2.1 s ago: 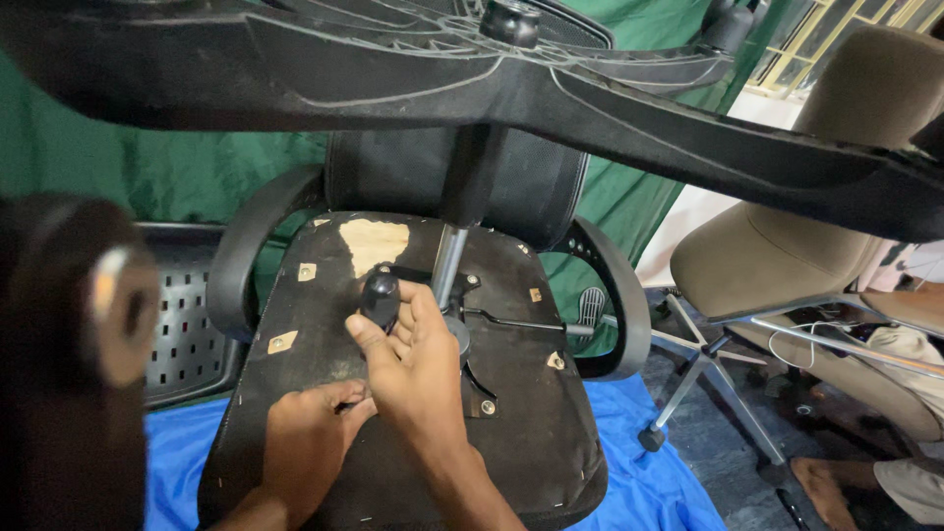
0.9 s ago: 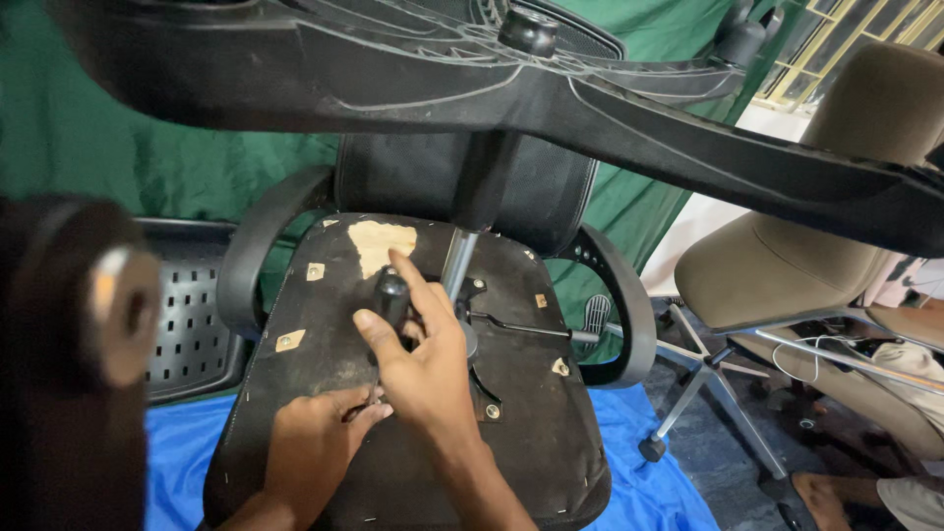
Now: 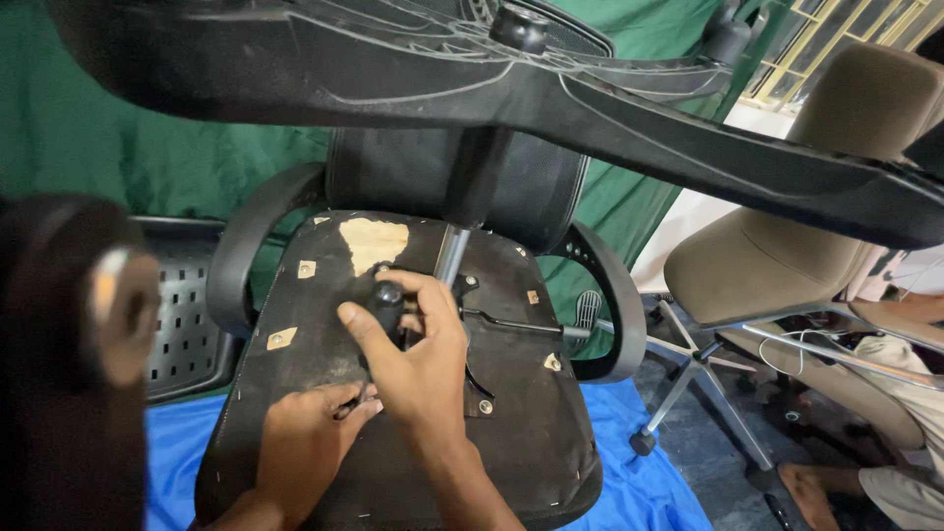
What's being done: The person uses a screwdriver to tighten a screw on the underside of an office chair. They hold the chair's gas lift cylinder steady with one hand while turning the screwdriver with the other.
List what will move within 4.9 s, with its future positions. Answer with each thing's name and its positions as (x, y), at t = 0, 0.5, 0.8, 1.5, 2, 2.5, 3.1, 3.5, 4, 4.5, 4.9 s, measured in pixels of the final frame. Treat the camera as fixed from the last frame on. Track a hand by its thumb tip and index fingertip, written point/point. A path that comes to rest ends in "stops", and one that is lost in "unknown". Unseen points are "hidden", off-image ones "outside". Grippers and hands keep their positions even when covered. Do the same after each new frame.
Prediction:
black-handled screwdriver: (385, 316) (381, 315) (382, 312) (386, 302) (385, 306) (384, 323) (395, 323) (392, 323) (372, 326) stops
right hand: (355, 317)/(381, 284) (347, 311)/(374, 274) (377, 296)/(386, 261) (365, 298)/(381, 265) (370, 291)/(384, 262) (383, 284)/(387, 259) (397, 283)/(409, 255) (372, 286)/(401, 269) (354, 286)/(372, 273) (355, 286)/(341, 275) (361, 280)/(363, 258)

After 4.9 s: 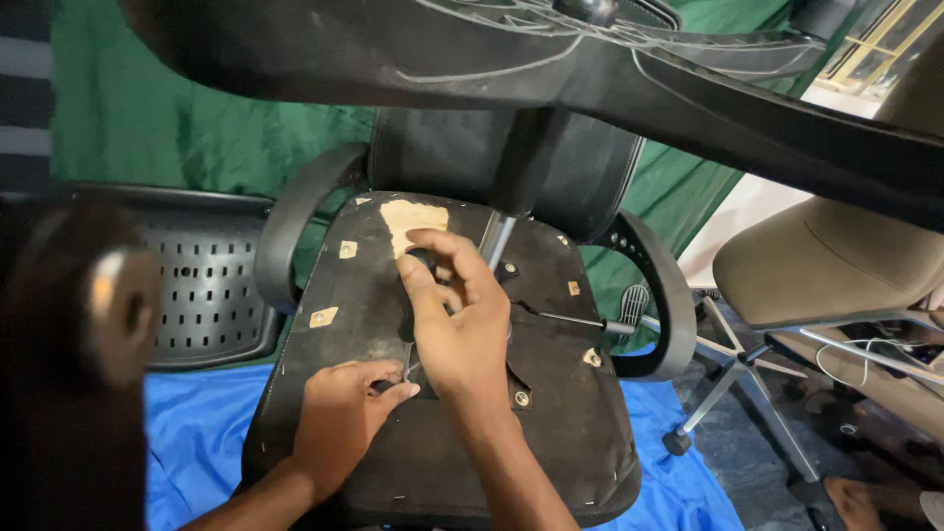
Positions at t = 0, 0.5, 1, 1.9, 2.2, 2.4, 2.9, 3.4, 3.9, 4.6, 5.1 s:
black-handled screwdriver: (411, 307) (422, 305) (410, 304) (413, 309) (413, 310) (420, 311) (397, 322) (397, 308) (428, 297) (459, 298) (463, 292)
left hand: (415, 388)/(397, 377) (415, 388)/(402, 368) (417, 389)/(400, 375) (408, 387)/(414, 363) (406, 385)/(411, 364) (403, 387)/(413, 359) (407, 386)/(408, 369) (406, 391)/(409, 370) (410, 382)/(400, 368) (415, 379)/(405, 363) (417, 385)/(408, 362)
right hand: (407, 261)/(410, 239) (425, 260)/(429, 238) (411, 262)/(404, 242) (396, 275)/(411, 257) (394, 272)/(410, 258) (394, 277)/(420, 267) (375, 283)/(388, 268) (362, 291)/(383, 285) (396, 268)/(411, 262) (447, 256)/(459, 251) (443, 257)/(457, 251)

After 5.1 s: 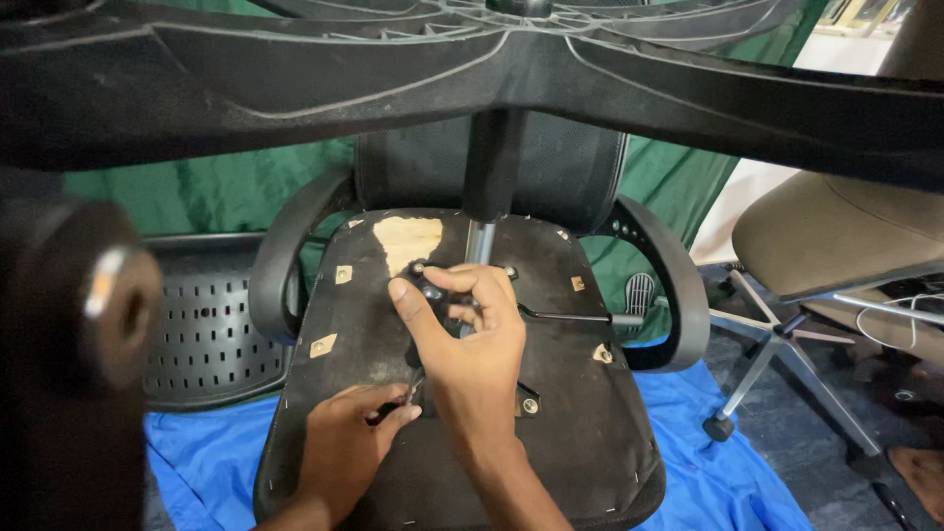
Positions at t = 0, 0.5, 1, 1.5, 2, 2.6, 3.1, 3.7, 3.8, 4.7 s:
black-handled screwdriver: (428, 319) (416, 317) (412, 322) (419, 323) (417, 326) (416, 325) (412, 323) (413, 332) (416, 331) (402, 333)
left hand: (415, 411)/(405, 389) (416, 408)/(399, 393) (414, 411)/(402, 389) (414, 407)/(404, 387) (409, 408)/(403, 387) (407, 408)/(398, 386) (411, 406)/(404, 395) (408, 408)/(403, 396) (408, 408)/(403, 396) (399, 409)/(394, 409)
right hand: (401, 286)/(418, 277) (383, 293)/(403, 279) (375, 296)/(397, 279) (392, 288)/(403, 275) (372, 300)/(392, 286) (379, 299)/(387, 284) (386, 303)/(395, 280) (374, 306)/(404, 300) (380, 305)/(403, 299) (367, 312)/(380, 300)

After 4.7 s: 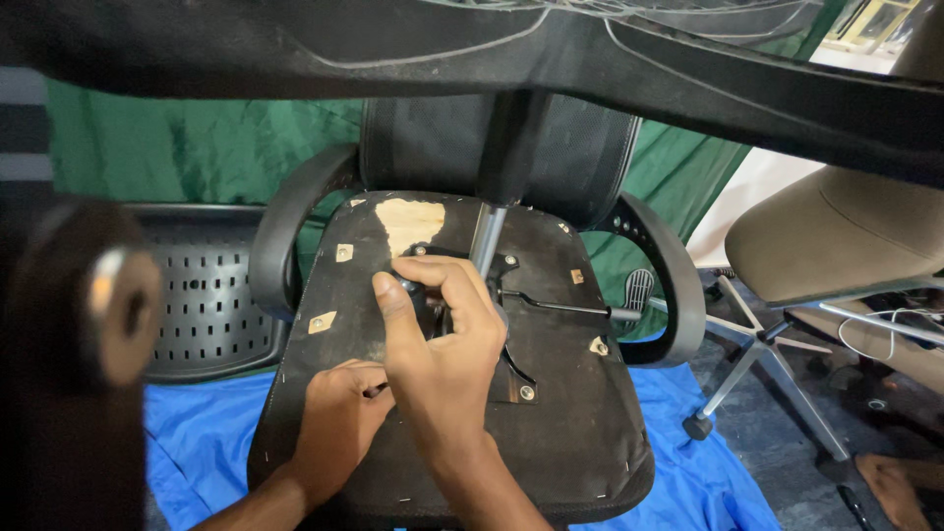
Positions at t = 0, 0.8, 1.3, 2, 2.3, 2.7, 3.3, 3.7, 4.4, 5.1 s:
left hand: (400, 387)/(395, 388) (399, 388)/(392, 385) (398, 391)/(403, 382) (410, 392)/(405, 379) (412, 397)/(406, 386) (415, 395)/(405, 386) (418, 397)/(399, 390) (414, 397)/(400, 391) stops
right hand: (385, 283)/(398, 272) (391, 275)/(401, 259) (386, 282)/(407, 265) (418, 275)/(424, 259) (409, 281)/(423, 267) (407, 277)/(425, 262) (401, 275)/(423, 265) (407, 267)/(422, 254) (410, 258)/(424, 243) (402, 261)/(409, 248)

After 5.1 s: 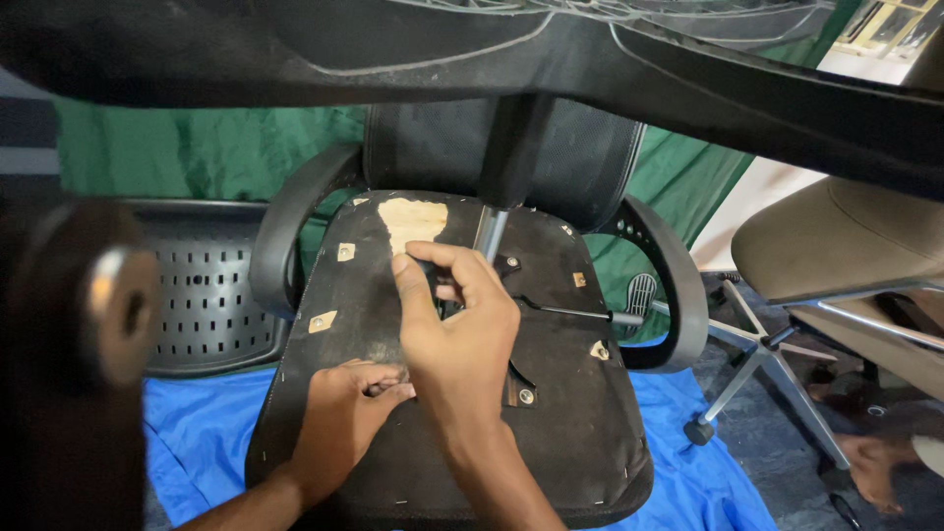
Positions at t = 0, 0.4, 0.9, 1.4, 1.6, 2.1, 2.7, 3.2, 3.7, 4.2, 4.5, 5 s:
black-handled screwdriver: (425, 298) (416, 297) (432, 304) (417, 298) (411, 300) (398, 303) (399, 304) (381, 327) (394, 318) (407, 305) stops
left hand: (409, 390)/(403, 375) (413, 394)/(398, 381) (414, 396)/(402, 379) (410, 390)/(395, 376) (408, 387)/(403, 379) (402, 372)/(403, 362) (401, 378)/(402, 368) (404, 391)/(399, 376) stops
right hand: (402, 261)/(409, 248) (383, 269)/(400, 259) (413, 262)/(423, 248) (407, 267)/(412, 254) (394, 273)/(405, 256) (400, 255)/(394, 233) (408, 260)/(398, 246) (354, 305)/(363, 283) (365, 282)/(377, 268) (379, 271)/(392, 263) (400, 267)/(396, 254) (408, 271)/(417, 241)

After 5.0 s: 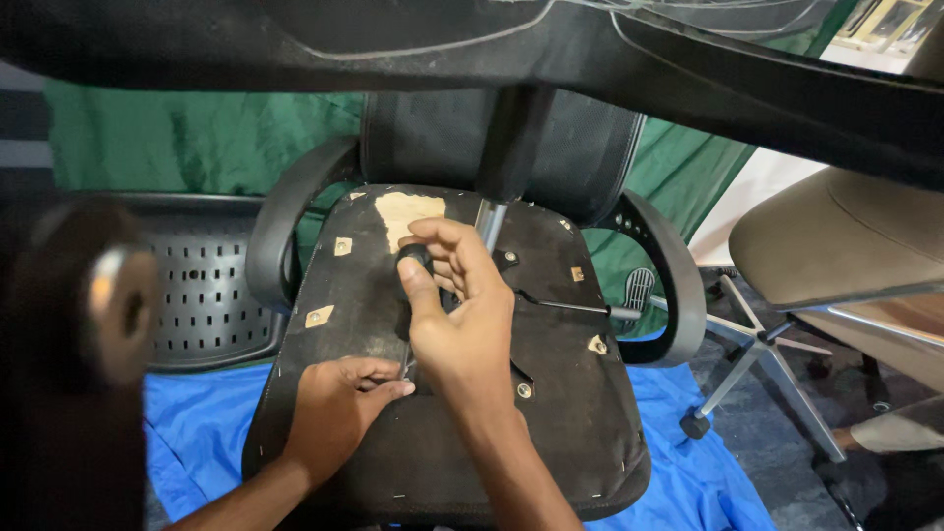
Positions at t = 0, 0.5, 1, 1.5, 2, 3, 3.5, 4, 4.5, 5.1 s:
right hand: (406, 265)/(414, 234) (393, 259)/(401, 241) (400, 273)/(400, 252) (398, 251)/(397, 246) (403, 257)/(404, 244) (387, 260)/(403, 247) (387, 257)/(391, 242) (395, 251)/(404, 242) (381, 267)/(399, 251) (374, 263)/(389, 254)

